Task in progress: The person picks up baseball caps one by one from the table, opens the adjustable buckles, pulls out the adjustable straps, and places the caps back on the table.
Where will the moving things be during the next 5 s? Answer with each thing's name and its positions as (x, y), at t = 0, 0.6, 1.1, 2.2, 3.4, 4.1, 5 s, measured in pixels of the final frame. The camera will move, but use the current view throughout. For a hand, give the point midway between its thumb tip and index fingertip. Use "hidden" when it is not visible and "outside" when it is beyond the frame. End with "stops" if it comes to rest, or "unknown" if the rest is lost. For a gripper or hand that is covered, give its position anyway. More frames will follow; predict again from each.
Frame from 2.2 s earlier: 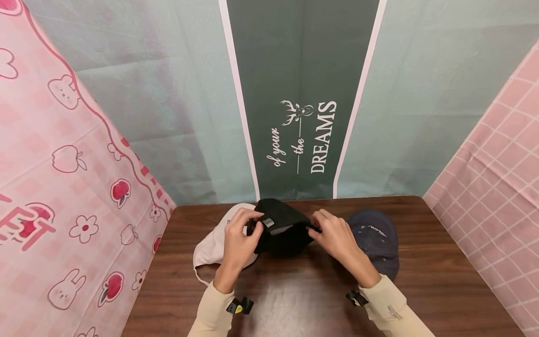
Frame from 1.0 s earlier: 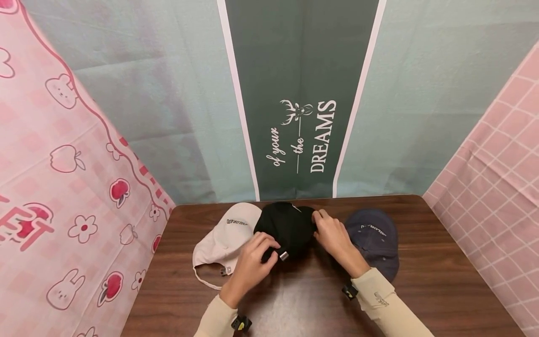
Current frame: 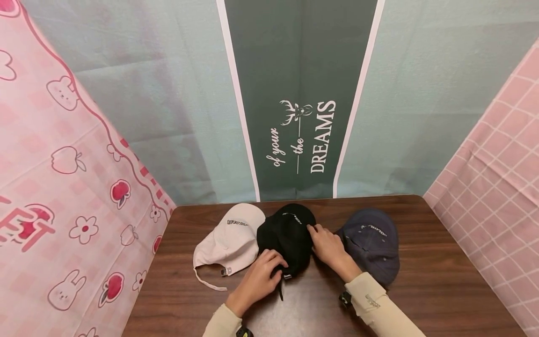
navy blue baseball cap: (371, 243) (371, 243) (371, 243) (371, 243) (368, 244) (365, 245) (347, 251)
left hand: (289, 273) (290, 274) (287, 274) (292, 271) (290, 271) (292, 271) (303, 257)
right hand: (317, 237) (319, 238) (318, 236) (320, 237) (349, 255) (355, 245) (348, 231)

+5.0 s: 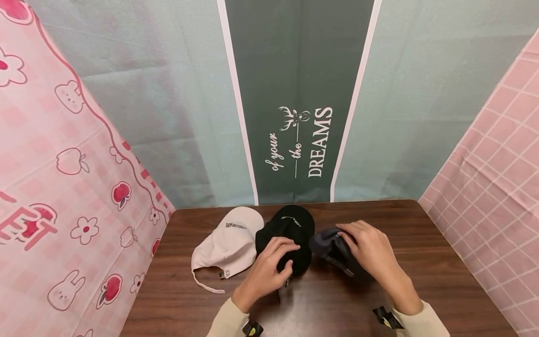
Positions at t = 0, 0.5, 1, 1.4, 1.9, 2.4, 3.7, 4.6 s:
navy blue baseball cap: (344, 253) (336, 258) (327, 262) (324, 260) (324, 260) (320, 258) (306, 234) (308, 244)
left hand: (301, 258) (303, 251) (301, 247) (301, 250) (304, 250) (298, 244) (281, 235) (278, 237)
right hand: (345, 232) (338, 232) (329, 235) (325, 234) (325, 230) (314, 242) (340, 231) (345, 225)

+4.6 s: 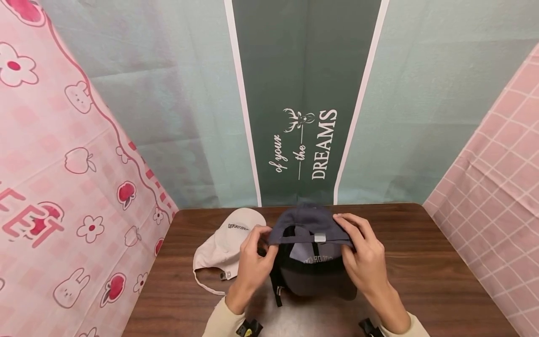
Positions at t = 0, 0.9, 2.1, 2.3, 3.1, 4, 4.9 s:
navy blue baseball cap: (312, 246) (313, 263) (314, 268) stops
left hand: (281, 239) (288, 246) (311, 253) (313, 254) (314, 257) (297, 254) (291, 252)
right hand: (349, 227) (347, 241) (326, 247) (324, 249) stops

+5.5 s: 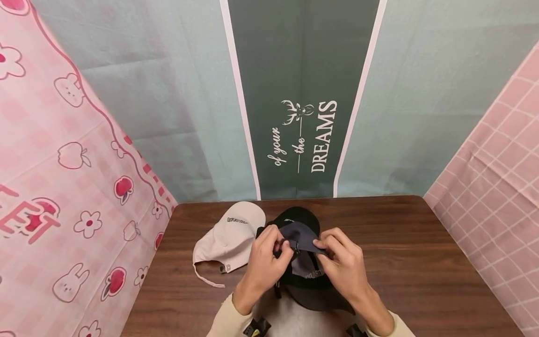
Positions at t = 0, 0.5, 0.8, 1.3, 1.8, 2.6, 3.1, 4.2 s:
left hand: (287, 249) (280, 246) (281, 245) (285, 241) (289, 239) (299, 242) (303, 247) (292, 250)
right hand: (322, 251) (331, 247) (331, 245) (321, 246) (309, 246) (309, 244) (311, 241) (319, 238)

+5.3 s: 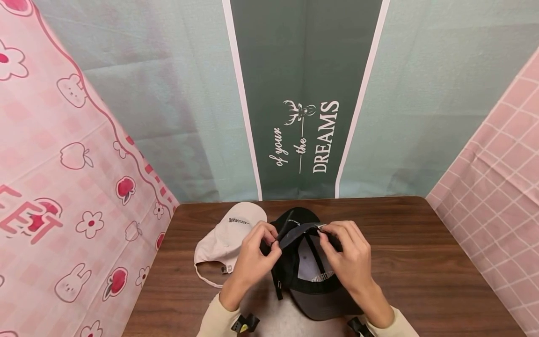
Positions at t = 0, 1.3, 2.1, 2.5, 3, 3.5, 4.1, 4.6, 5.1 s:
navy blue baseball cap: (314, 269) (314, 269) (314, 269) (314, 268) (314, 267) (312, 266) (313, 264) (319, 254) (326, 244)
left hand: (278, 247) (298, 238) (298, 238) (295, 236) (287, 232) (283, 231) (284, 233) (289, 232) (298, 237)
right hand: (331, 233) (323, 232) (317, 237) (321, 236) (330, 248) (336, 259) (344, 272) (351, 260) (363, 252)

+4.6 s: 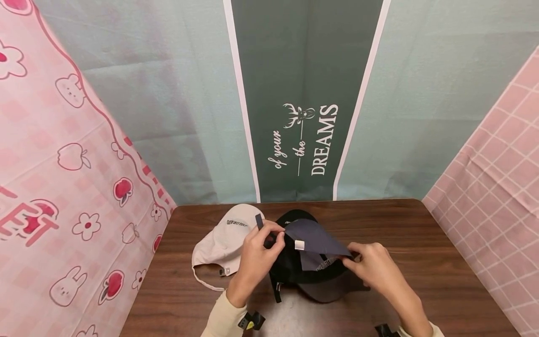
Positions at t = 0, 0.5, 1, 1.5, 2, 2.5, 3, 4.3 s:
navy blue baseball cap: (319, 256) (326, 246) (334, 239) (338, 235) (338, 235) (342, 239) (344, 244) (346, 248)
left hand: (289, 234) (298, 239) (312, 245) (321, 249) (330, 256) (336, 266) (339, 273) (333, 268)
right hand: (350, 262) (362, 254) (373, 246) (382, 240) stops

